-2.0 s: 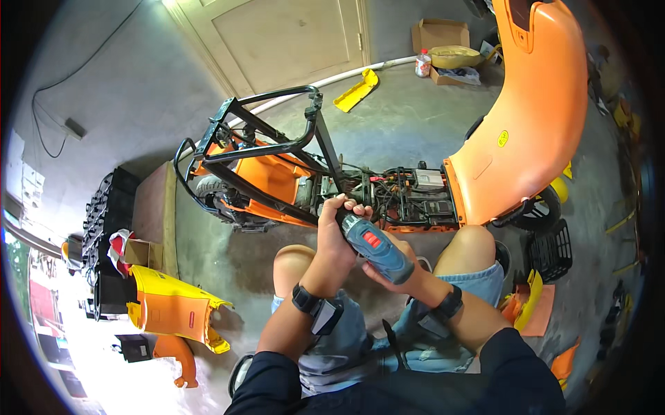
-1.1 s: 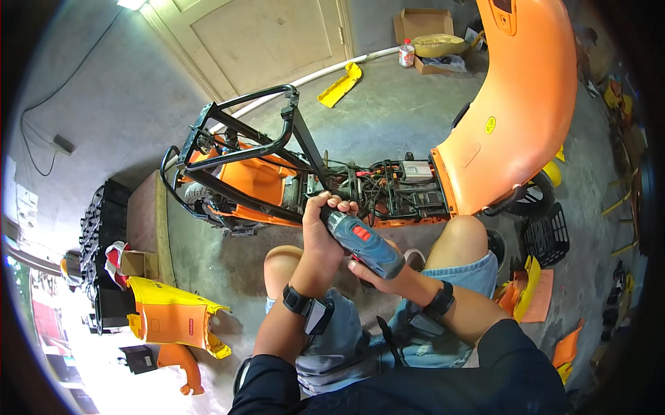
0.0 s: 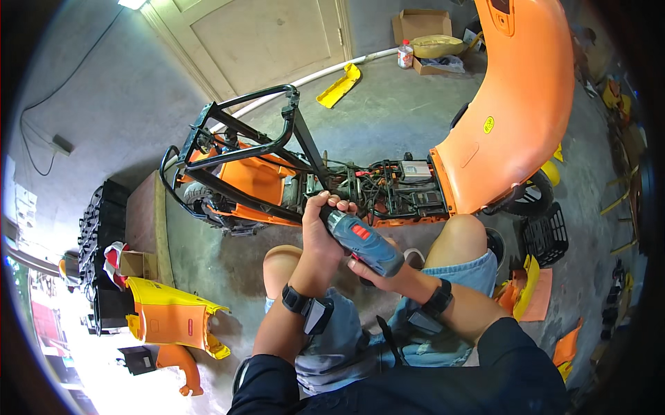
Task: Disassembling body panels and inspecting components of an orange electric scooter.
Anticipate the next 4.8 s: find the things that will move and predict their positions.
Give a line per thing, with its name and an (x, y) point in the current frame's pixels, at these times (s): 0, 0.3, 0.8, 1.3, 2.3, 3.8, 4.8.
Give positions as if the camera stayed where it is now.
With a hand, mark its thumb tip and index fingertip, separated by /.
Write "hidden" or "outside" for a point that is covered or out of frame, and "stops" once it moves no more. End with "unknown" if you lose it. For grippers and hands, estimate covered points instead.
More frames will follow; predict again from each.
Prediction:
blue-grey cordless drill: (363, 241) (360, 246) (359, 247) (355, 250) (365, 233) (398, 153) (379, 217)
left hand: (324, 194)/(325, 202) (325, 194)/(328, 203) (324, 195)/(326, 205) (326, 197)/(324, 202) (331, 183)/(346, 184) (363, 295)/(367, 290) (266, 324)/(279, 332)
right hand: (352, 264)/(351, 236) (354, 263)/(352, 235) (354, 265)/(352, 235) (354, 269)/(355, 223) (366, 248)/(372, 211) (388, 153)/(384, 159) (366, 212)/(368, 217)

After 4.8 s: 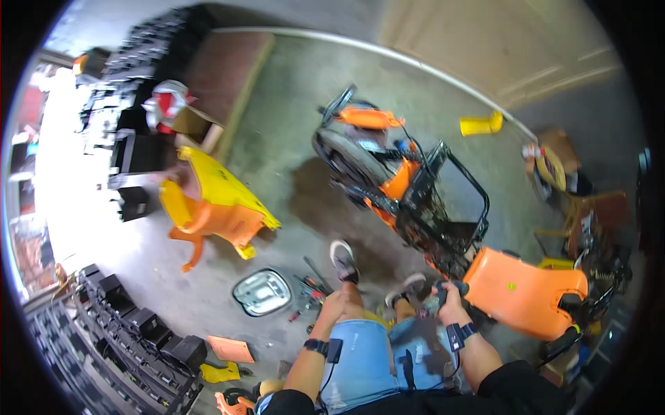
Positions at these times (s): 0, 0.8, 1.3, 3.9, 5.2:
blue-grey cordless drill: (445, 293) (474, 215) (473, 235) hidden (540, 187)
left hand: (344, 293)/(345, 298) (252, 345)/(250, 335) (219, 294)/(229, 287) (526, 98)/(523, 98) (582, 206)/(578, 207)
right hand: (442, 284)/(440, 285) (485, 200)/(472, 202) (490, 228)/(482, 227) (398, 119)/(384, 120) (548, 179)/(536, 178)

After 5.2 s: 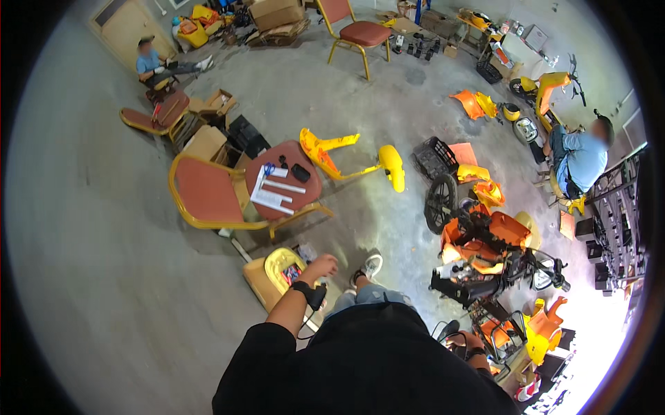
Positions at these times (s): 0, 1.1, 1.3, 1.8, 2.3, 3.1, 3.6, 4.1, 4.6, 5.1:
blue-grey cordless drill: (450, 334) (382, 279) (361, 238) (404, 262) (404, 183) (275, 179) (280, 193) (282, 195) (283, 194) (283, 177)
left hand: (334, 264)/(337, 263) (374, 232)/(365, 242) (358, 204)/(355, 221) (319, 189)/(319, 198) (361, 169)/(367, 189) (285, 181)/(282, 187) (290, 194)/(283, 201) (290, 194)/(282, 203) (288, 192)/(279, 200) (288, 162)/(289, 168)
right hand: (447, 342)/(451, 341) (379, 292)/(382, 287) (366, 255)/(369, 237) (401, 276)/(400, 282) (397, 214)/(413, 187) (405, 283)/(407, 280) (374, 358)/(378, 357) (360, 359)/(364, 358) (353, 354)/(357, 355) (363, 343)/(369, 343)

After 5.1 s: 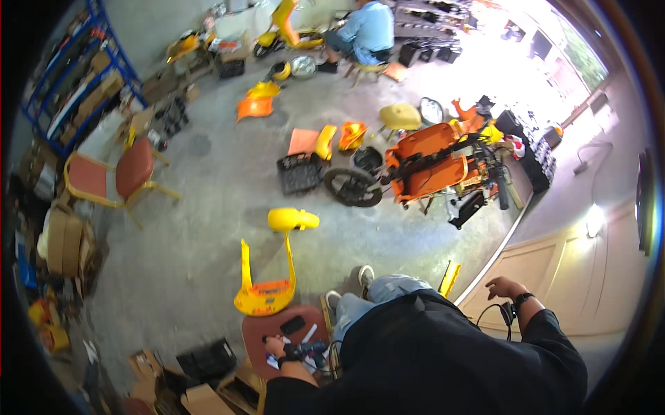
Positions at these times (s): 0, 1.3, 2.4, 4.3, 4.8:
left hand: (268, 333)/(274, 333) (272, 281)/(279, 281) (337, 194)/(338, 195) (336, 183)/(337, 184) (336, 182)/(336, 184)
right hand: (491, 291)/(488, 286) (388, 150)/(387, 153) (355, 178)/(360, 176) (358, 180)/(360, 180) (356, 173)/(358, 177)

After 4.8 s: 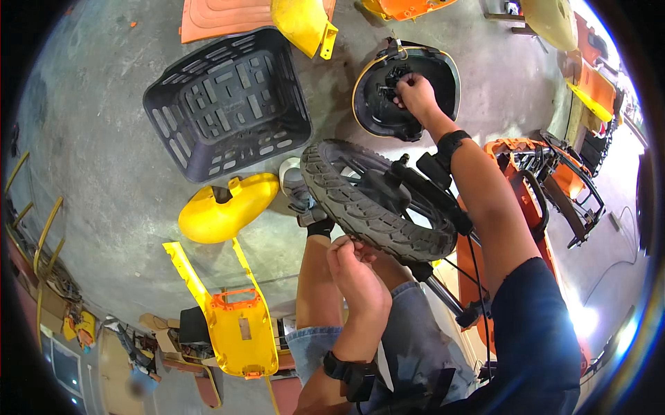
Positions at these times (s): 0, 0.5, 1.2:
right hand: (397, 82)/(398, 86) (388, 80)/(397, 76) (408, 74)/(406, 80)

